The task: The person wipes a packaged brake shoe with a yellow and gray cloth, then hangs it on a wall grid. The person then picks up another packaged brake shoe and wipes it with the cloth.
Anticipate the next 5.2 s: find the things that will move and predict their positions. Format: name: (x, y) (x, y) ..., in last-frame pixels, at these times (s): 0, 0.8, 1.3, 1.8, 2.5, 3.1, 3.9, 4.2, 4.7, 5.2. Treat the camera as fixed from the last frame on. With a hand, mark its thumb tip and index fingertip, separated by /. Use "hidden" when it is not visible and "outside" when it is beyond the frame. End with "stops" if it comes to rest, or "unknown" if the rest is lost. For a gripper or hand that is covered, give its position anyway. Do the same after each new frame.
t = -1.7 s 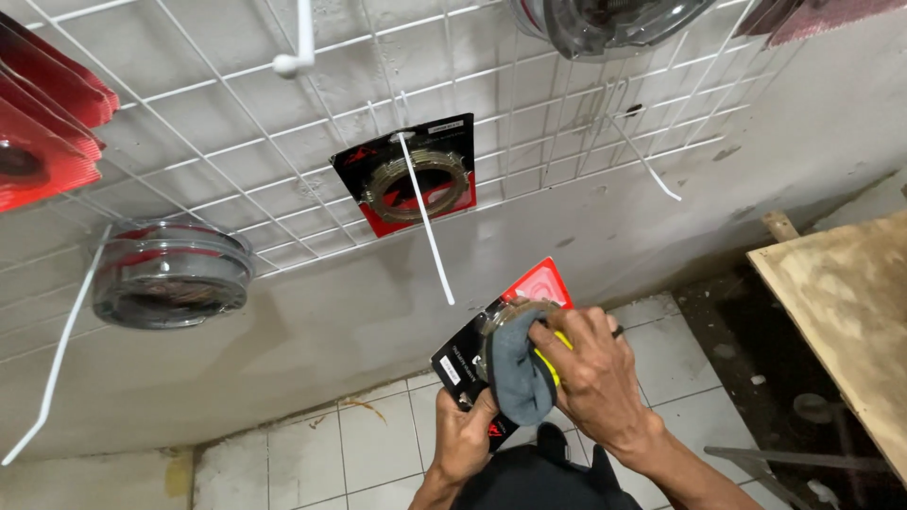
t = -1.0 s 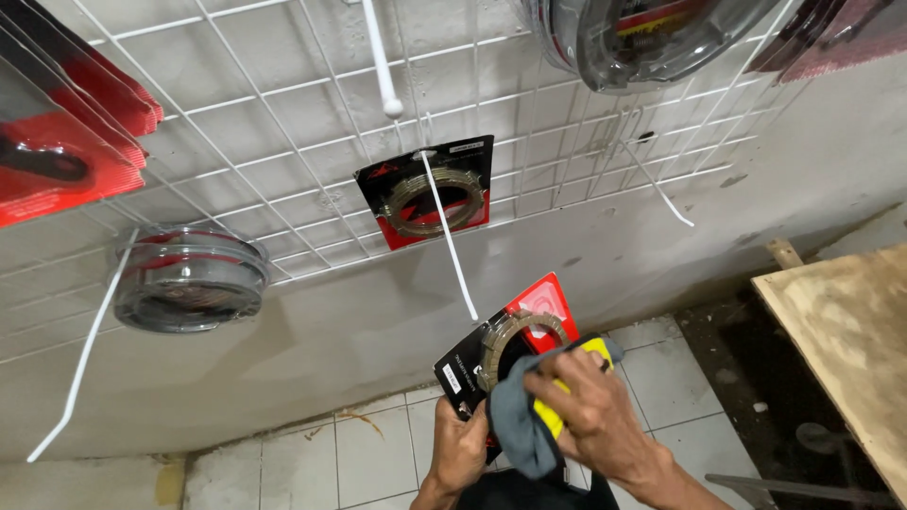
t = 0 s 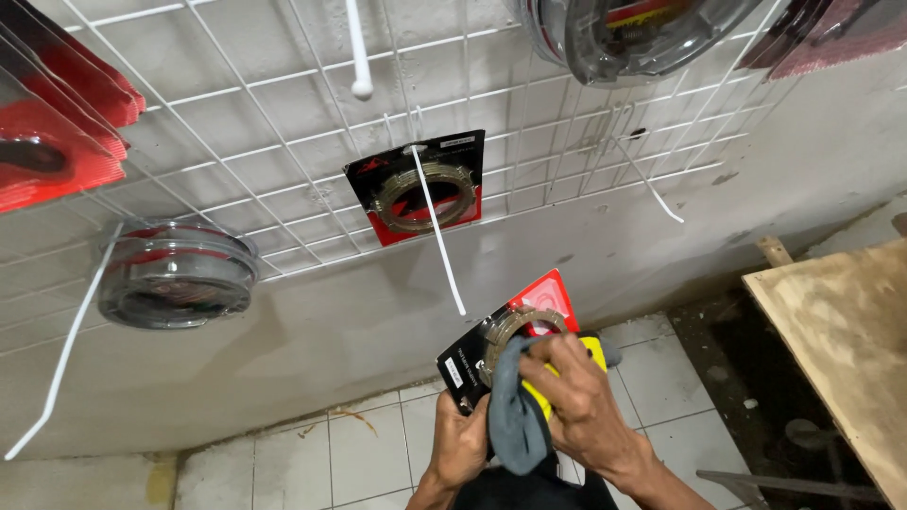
black and red clutch plate package: (514, 354) (498, 358) (489, 356) (482, 355) (490, 353) (477, 348) (491, 346) (480, 344) (476, 355) (501, 383)
yellow and gray cloth: (524, 401) (510, 379) (506, 383) (509, 380) (496, 383) (504, 375) (497, 406) (504, 402) (626, 315) (545, 336)
left hand: (495, 395)/(501, 410) (490, 395)/(493, 415) (484, 392)/(495, 389) (478, 393)/(487, 379) (477, 386)/(487, 410) (473, 385)/(481, 369) (473, 382)/(479, 405) (468, 381)/(476, 378) (455, 392)/(450, 356) (481, 417)/(482, 394)
right hand: (513, 390)/(507, 364) (513, 357)/(510, 330) (513, 379)/(501, 343) (517, 374)/(506, 340) (499, 361)/(484, 339) (532, 361)/(505, 337) (489, 396)/(477, 371) (521, 398)/(505, 378) (629, 334)/(611, 328) (540, 351)/(538, 287)

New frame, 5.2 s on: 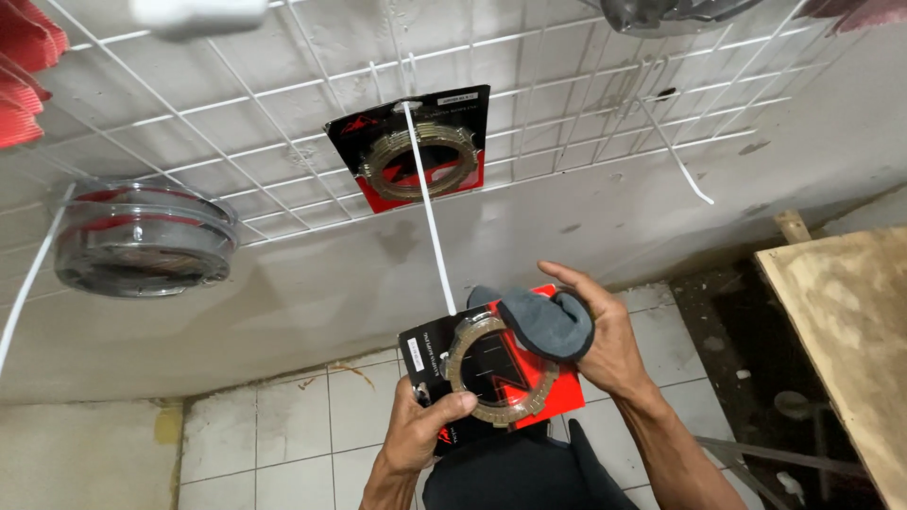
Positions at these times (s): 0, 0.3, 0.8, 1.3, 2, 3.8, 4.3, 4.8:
black and red clutch plate package: (493, 368) (445, 328) (495, 317) (483, 336) (469, 308) (561, 365) (536, 374) (486, 393)
yellow and gray cloth: (543, 320) (571, 329) (568, 342) (567, 340) (537, 356) (685, 368) (688, 403) (695, 492)
left hand: (470, 403)/(473, 379) (433, 367)/(424, 334) (501, 385)/(490, 337) (470, 346)/(470, 320) (462, 329)/(446, 302) unknown
right hand: (537, 335)/(539, 267) (589, 308)/(578, 299) (547, 333)/(542, 314) (552, 348)/(542, 312) (516, 345)/(517, 340) (658, 355)/(648, 364) unknown

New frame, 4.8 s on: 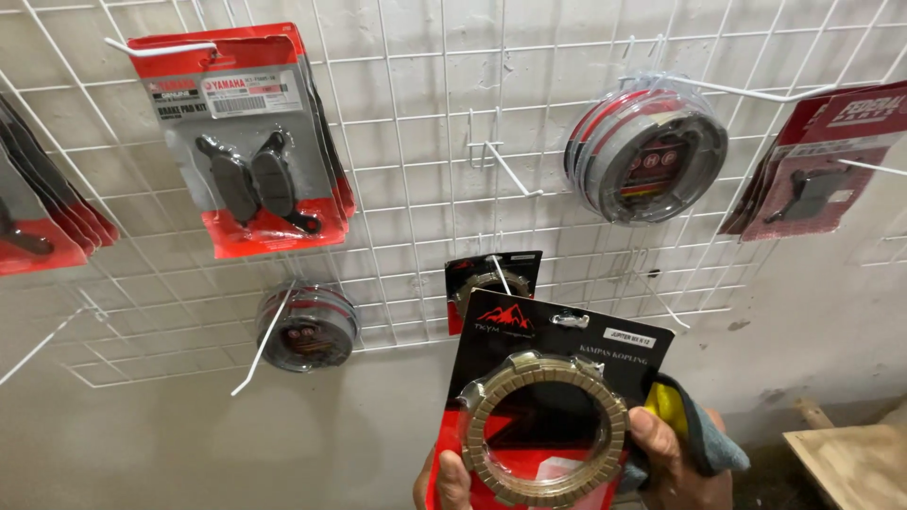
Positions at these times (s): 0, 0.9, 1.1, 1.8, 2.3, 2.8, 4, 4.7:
black and red clutch plate package: (546, 411) (616, 396) (572, 365) (528, 333) (521, 300) (497, 265) (480, 208) (483, 218)
black and red clutch plate package: (490, 282) (490, 282) (490, 282) (490, 282) (490, 282) (490, 282) (490, 282) (482, 315)
yellow and gray cloth: (683, 428) (771, 387) (720, 346) (676, 303) (646, 274) (617, 318) (630, 420) (528, 341)
left hand: (445, 462)/(464, 425) (510, 431)/(522, 385) (470, 400)/(474, 362) (432, 370)/(437, 333) (438, 325)/(441, 291) (427, 273)/(426, 261) (431, 227)/(423, 212) (432, 229)/(429, 222)
right hand: (637, 414)/(645, 443) (696, 405)/(711, 383) (677, 342)/(673, 343) (629, 300)/(635, 327) (604, 271)/(615, 288) (619, 248)/(603, 259) (631, 373)/(606, 374) (515, 313)/(532, 290)

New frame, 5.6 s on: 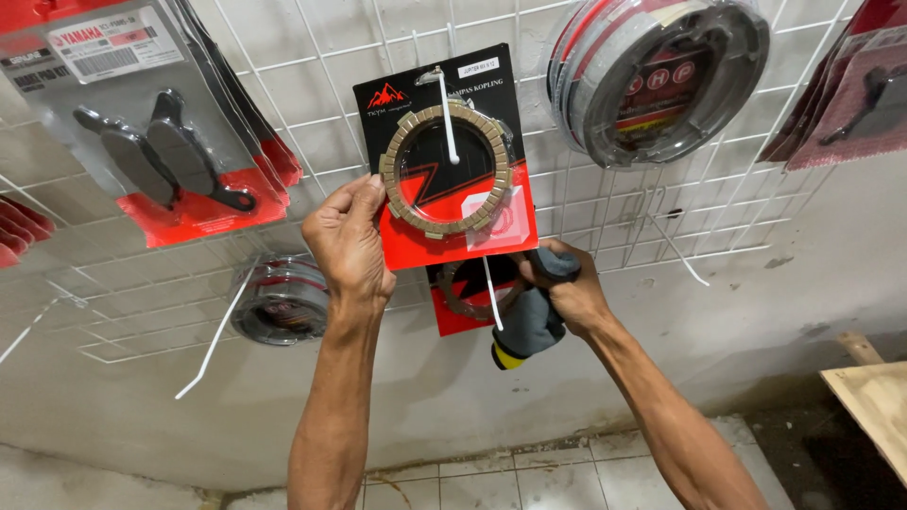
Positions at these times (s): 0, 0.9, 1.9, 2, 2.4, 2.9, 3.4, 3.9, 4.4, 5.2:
black and red clutch plate package: (478, 290) (515, 356) (445, 413) (437, 412) (413, 421) (412, 389) (420, 355) (437, 358) (459, 371) (465, 371)
yellow and gray cloth: (531, 315) (582, 375) (527, 366) (520, 364) (496, 365) (487, 351) (495, 334) (505, 334) (517, 347) (516, 358)
white wire display hook: (492, 292) (492, 292) (492, 292) (464, 305) (383, 345) (401, 335) (425, 283) (413, 301) (412, 325) (463, 306)
left hand: (372, 184)/(369, 175) (373, 181)/(370, 173) (380, 184)/(407, 195) (379, 184)/(405, 196) (367, 187)/(394, 199) (371, 194)/(412, 206) (408, 217)/(416, 208) (426, 238)/(444, 231) (431, 260)/(439, 236) (460, 315)/(465, 304)
right hand: (510, 268)/(520, 256) (556, 338)/(558, 317) (497, 353)/(482, 288) (490, 343)/(472, 291) (464, 362)/(436, 300) (459, 332)/(435, 284) (471, 320)/(465, 240) (483, 322)/(477, 233) (493, 329)/(482, 235) (501, 324)/(477, 245)

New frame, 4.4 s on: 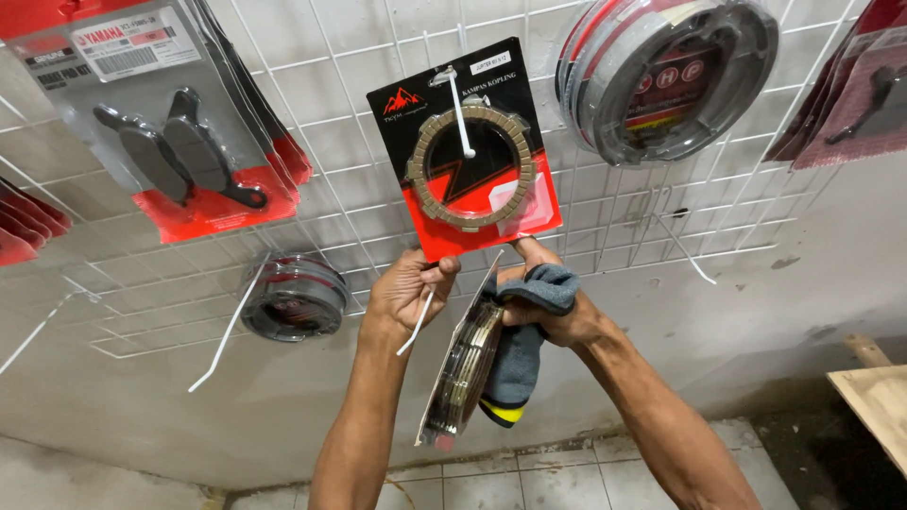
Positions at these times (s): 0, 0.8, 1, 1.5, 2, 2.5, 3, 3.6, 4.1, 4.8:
black and red clutch plate package: (465, 357) (472, 360) (505, 403) (575, 456) (591, 471) (584, 461) (575, 438) (508, 477) (484, 450) (520, 472)
yellow and gray cloth: (522, 340) (520, 350) (533, 384) (600, 451) (617, 470) (609, 467) (599, 461) (574, 508) (632, 465) (728, 444)
white wire display hook: (419, 319) (469, 299) (466, 367) (491, 326) (491, 300) stops
left hand: (439, 257)/(447, 234) (466, 309)/(471, 299) (470, 333)/(475, 322) (493, 298)/(498, 286) (488, 277)/(490, 273) (486, 283)/(490, 279) (481, 314)/(515, 314) (475, 472)/(507, 469) (444, 441)/(476, 431) (479, 462)/(512, 454)
right hand: (498, 321)/(488, 231) (506, 316)/(484, 241) (519, 364)/(489, 289) (587, 429)/(564, 369) (604, 449)/(583, 389) (599, 436)/(583, 391) (600, 417)/(590, 383) (584, 451)/(583, 448) (704, 435)/(663, 424) (748, 444)/(746, 426)

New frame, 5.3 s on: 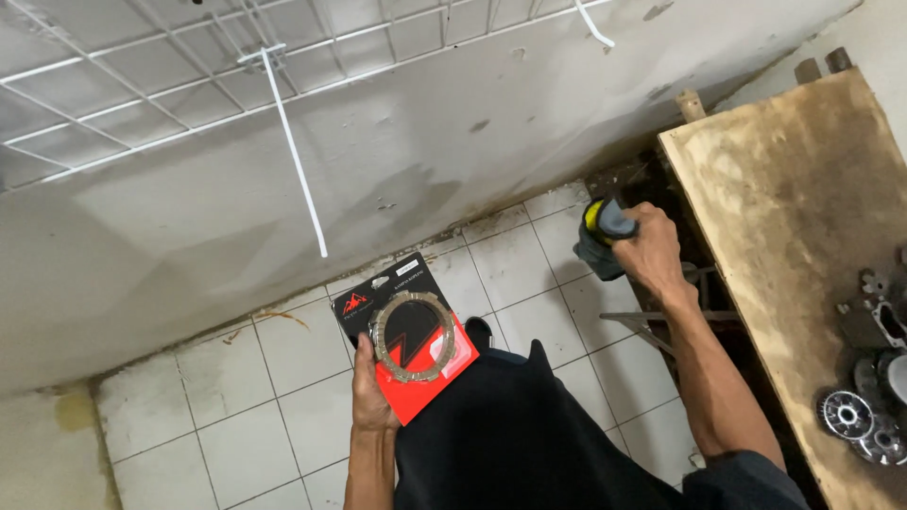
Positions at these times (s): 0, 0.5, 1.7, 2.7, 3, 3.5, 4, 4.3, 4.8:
black and red clutch plate package: (408, 337) (403, 353) (433, 318) (390, 310) (398, 304) (396, 297) (396, 311) (389, 318) (391, 317)
yellow and gray cloth: (602, 237) (582, 244) (543, 231) (440, 275) (449, 290) (438, 300) (438, 281) (430, 287) (434, 306)
left hand: (362, 338)/(400, 321) (359, 356)/(394, 335) (396, 311)/(437, 295) (372, 320)/(430, 310) (377, 322)/(428, 316) (381, 321)/(426, 329) (380, 319)/(424, 313) (376, 321)/(415, 333) (365, 332)/(404, 313)
right hand: (619, 232)/(615, 223) (586, 246)/(580, 211) (602, 321)/(585, 300) (437, 324)/(431, 301) (429, 325)/(425, 311) (424, 330)/(416, 318) (428, 315)/(419, 304) (425, 325)/(403, 299) (424, 329)/(422, 315)

